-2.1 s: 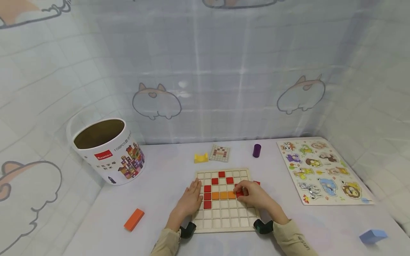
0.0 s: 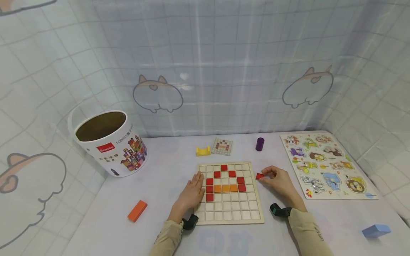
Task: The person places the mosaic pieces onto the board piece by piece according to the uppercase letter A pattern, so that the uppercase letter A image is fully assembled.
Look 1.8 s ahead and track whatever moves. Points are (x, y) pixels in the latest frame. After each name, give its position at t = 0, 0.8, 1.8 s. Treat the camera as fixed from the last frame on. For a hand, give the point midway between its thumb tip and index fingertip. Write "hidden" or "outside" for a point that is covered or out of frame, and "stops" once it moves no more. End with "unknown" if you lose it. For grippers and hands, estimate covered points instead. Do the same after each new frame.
red square mosaic tile: (259, 176) (251, 185) (242, 196)
right hand: (257, 178) (250, 188) (240, 200)

